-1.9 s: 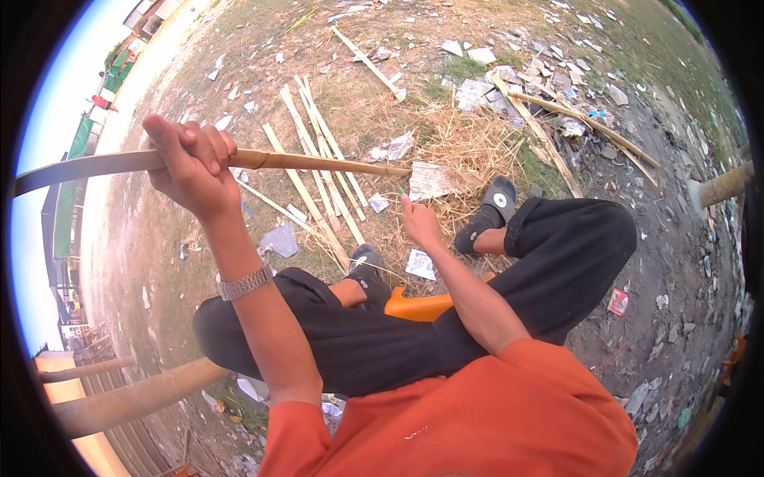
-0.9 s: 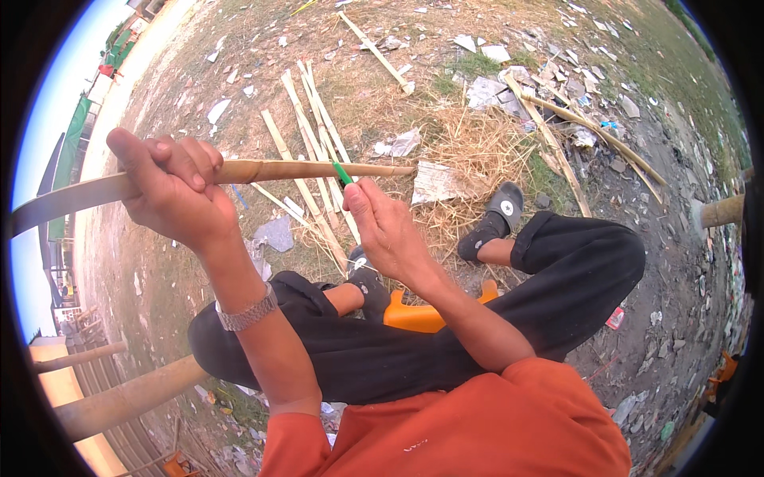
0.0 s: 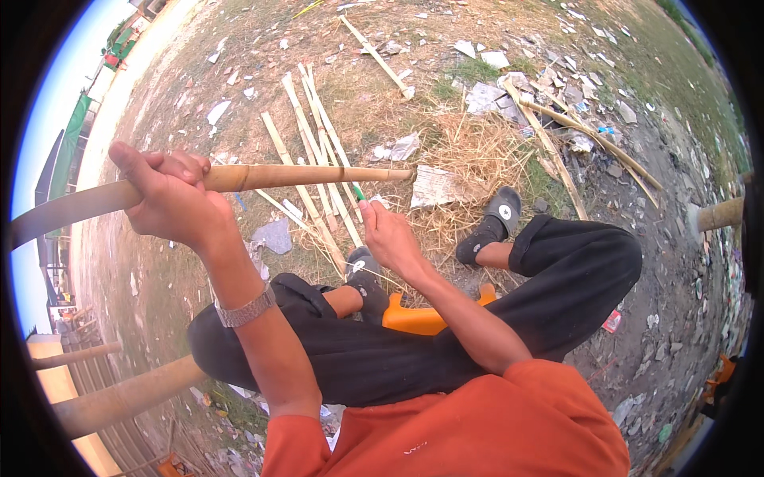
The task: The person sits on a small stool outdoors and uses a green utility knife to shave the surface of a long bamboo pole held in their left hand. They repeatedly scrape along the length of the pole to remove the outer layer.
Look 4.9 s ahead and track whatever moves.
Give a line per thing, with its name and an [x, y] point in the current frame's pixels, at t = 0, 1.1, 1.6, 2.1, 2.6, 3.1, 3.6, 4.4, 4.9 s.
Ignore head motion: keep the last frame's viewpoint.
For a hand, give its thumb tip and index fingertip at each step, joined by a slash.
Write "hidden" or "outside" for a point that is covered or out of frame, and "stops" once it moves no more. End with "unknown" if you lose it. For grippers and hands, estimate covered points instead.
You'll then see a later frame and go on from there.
long bamboo strip: [224, 179] [230, 179] [238, 171] [256, 166] [263, 165] [280, 165] [267, 171] [248, 171] [246, 181]
green utility knife: [359, 193] [381, 189] [377, 185] [392, 187] [396, 184] [395, 179] [413, 192] [375, 178] [381, 184]
left hand: [116, 142]/[154, 162] [117, 143]/[161, 164] [119, 129]/[166, 152] [127, 118]/[178, 143] [125, 122]/[181, 143] [136, 113]/[199, 138] [134, 115]/[190, 145] [119, 132]/[173, 148] [125, 145]/[177, 160]
right hand: [364, 200]/[368, 216] [384, 202]/[389, 215] [383, 192]/[378, 211] [393, 192]/[391, 213] [397, 191]/[396, 215] [404, 192]/[404, 211] [412, 196]/[424, 208] [379, 184]/[382, 195] [385, 194]/[394, 201]

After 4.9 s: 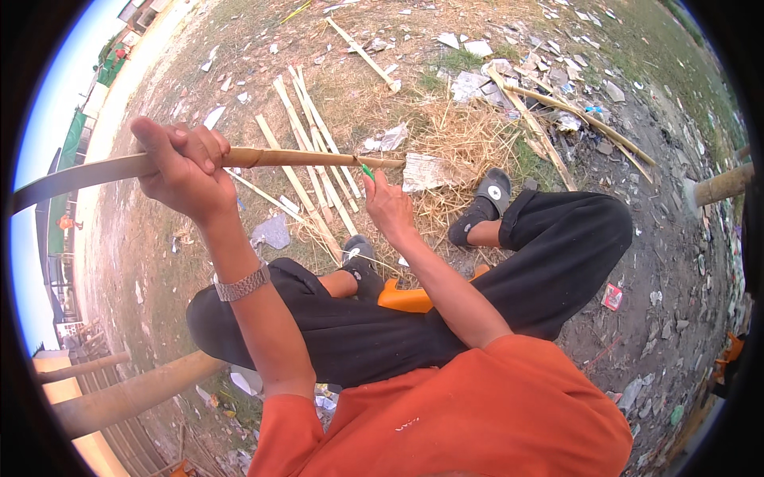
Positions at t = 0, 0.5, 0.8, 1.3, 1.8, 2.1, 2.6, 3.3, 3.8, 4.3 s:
long bamboo strip: [235, 157] [233, 150] [234, 152] [240, 141] [245, 150] [230, 159] [235, 148] [234, 159] [227, 159] [236, 156]
green utility knife: [368, 172] [381, 176] [380, 174] [376, 150] [385, 168] [388, 168] [382, 169] [422, 138] [387, 167] [438, 91]
left hand: [136, 129]/[178, 143] [132, 122]/[173, 134] [130, 125]/[171, 141] [132, 122]/[181, 126] [133, 128]/[184, 132] [129, 146]/[174, 145] [128, 130]/[173, 139] [131, 129]/[170, 148] [134, 132]/[160, 155] [136, 133]/[167, 152]
right hand: [372, 180]/[382, 187] [382, 181]/[391, 190] [383, 180]/[393, 190] [384, 158]/[384, 171] [386, 178]/[396, 184] [389, 171]/[397, 181] [383, 175]/[391, 178] [414, 140]/[414, 133] [392, 173]/[400, 173] [442, 101]/[449, 101]

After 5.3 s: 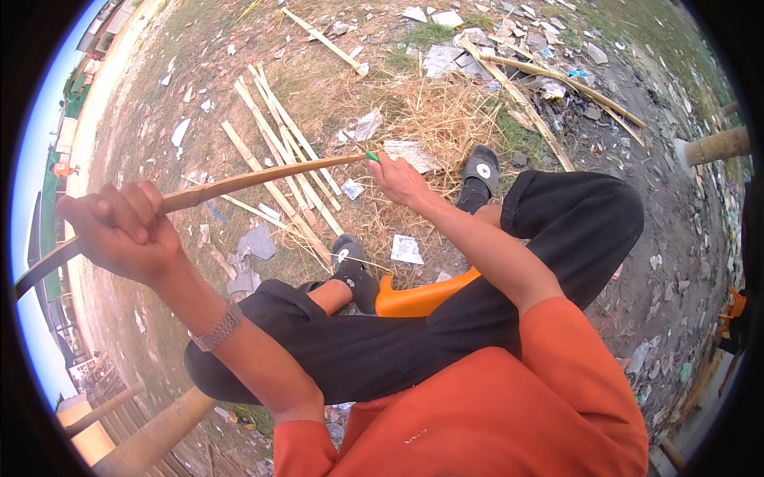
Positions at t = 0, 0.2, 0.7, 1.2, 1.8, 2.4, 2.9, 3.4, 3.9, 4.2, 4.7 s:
long bamboo strip: [186, 198] [194, 199] [196, 198] [214, 207] [200, 206] [200, 193] [178, 207] [182, 222] [175, 223] [176, 225] [183, 215]
green utility knife: [372, 157] [394, 172] [390, 173] [376, 173] [366, 166] [411, 164] [291, 172] [289, 192] [316, 175] [347, 181] [326, 177]
left hand: [65, 211]/[104, 215] [78, 203]/[109, 227] [61, 228]/[103, 236] [66, 254]/[117, 263] [61, 248]/[103, 250] [57, 226]/[101, 222] [59, 214]/[103, 208] [67, 239]/[118, 215] [66, 233]/[118, 211] stops
right hand: [377, 164]/[388, 167] [391, 177]/[401, 178] [385, 177]/[394, 180] [375, 180]/[386, 181] [368, 171]/[380, 177] [410, 168]/[419, 177] [297, 184]/[312, 187] [301, 209]/[319, 203] [320, 191]/[335, 193] [361, 201]/[374, 199] [327, 187]/[340, 189]

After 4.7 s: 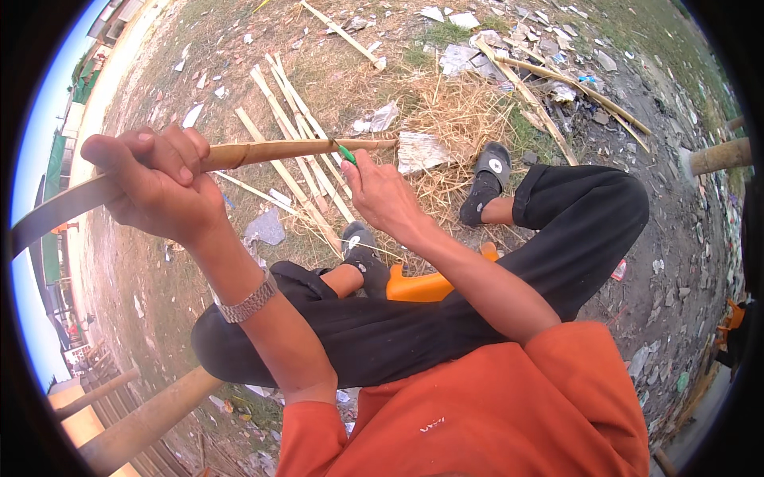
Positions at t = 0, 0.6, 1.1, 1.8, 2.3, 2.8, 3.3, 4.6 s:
long bamboo strip: [220, 157] [209, 161] [220, 167] [223, 166] [212, 165] [209, 146] [213, 163] [223, 167]
green utility knife: [347, 155] [405, 148] [379, 159] [355, 160] [358, 148] [412, 158] [349, 152] [356, 154]
left hand: [90, 155]/[146, 144] [88, 159]/[141, 148] [88, 186]/[152, 162] [88, 187]/[151, 162] [90, 171]/[144, 153] [85, 142]/[137, 133] [86, 172]/[140, 160] [78, 203]/[142, 183]
right hand: [348, 165]/[360, 169] [405, 159]/[413, 167] [393, 173]/[401, 181] [364, 168]/[373, 188] [362, 150]/[364, 172] [413, 162]/[414, 182] [361, 159]/[372, 174] [360, 154]/[368, 185]

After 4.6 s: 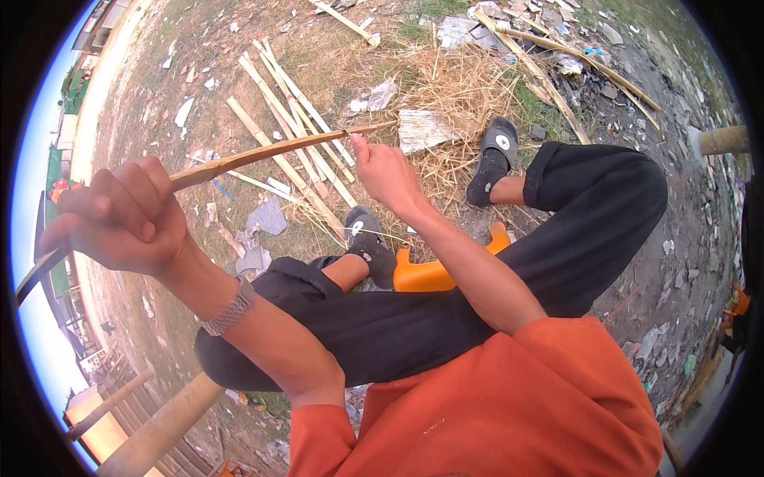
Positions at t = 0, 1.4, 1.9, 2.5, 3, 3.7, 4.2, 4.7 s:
long bamboo strip: [195, 175] [183, 164] [184, 162] [177, 166] [186, 189] [184, 182] [192, 176] [183, 165]
green utility knife: [353, 136] [334, 133] [373, 130] [431, 160] [368, 150] [416, 163] [358, 139] [320, 140]
left hand: [50, 246]/[105, 213] [43, 210]/[101, 170] [50, 218]/[108, 173] [50, 228]/[109, 181] [57, 241]/[113, 200] [59, 250]/[117, 210] [54, 246]/[107, 197] [44, 214]/[105, 168]
right hand: [358, 137]/[369, 169] [340, 132]/[353, 176] [379, 135]/[387, 170] [423, 148]/[431, 173] [387, 155]/[404, 178] [404, 152]/[417, 180] [366, 144]/[381, 177] [330, 140]/[352, 185]

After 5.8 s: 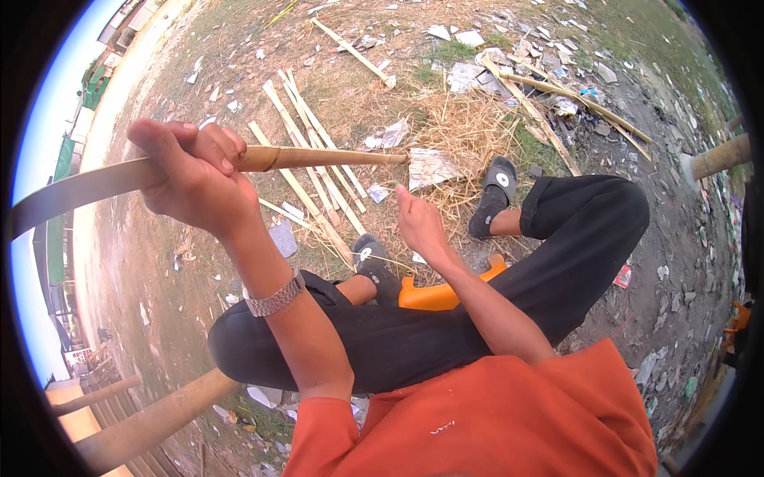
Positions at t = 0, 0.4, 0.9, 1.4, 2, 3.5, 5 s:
long bamboo strip: [251, 159] [264, 165] [252, 166] [249, 167] [253, 162] [269, 164] [287, 137]
green utility knife: [398, 186] [333, 171] [377, 164] [391, 199] [373, 189] [369, 178] [384, 164]
left hand: [130, 134]/[187, 137] [143, 143]/[209, 139] [141, 149]/[199, 147] [139, 140]/[199, 143] [140, 155]/[204, 142] [135, 169]/[206, 153] [144, 121]/[212, 115]
right hand: [398, 187]/[402, 217] [339, 178]/[354, 210] [384, 171]/[393, 208] [387, 189]/[395, 214] [375, 191]/[384, 221] [379, 184]/[388, 208] [390, 165]/[393, 189]

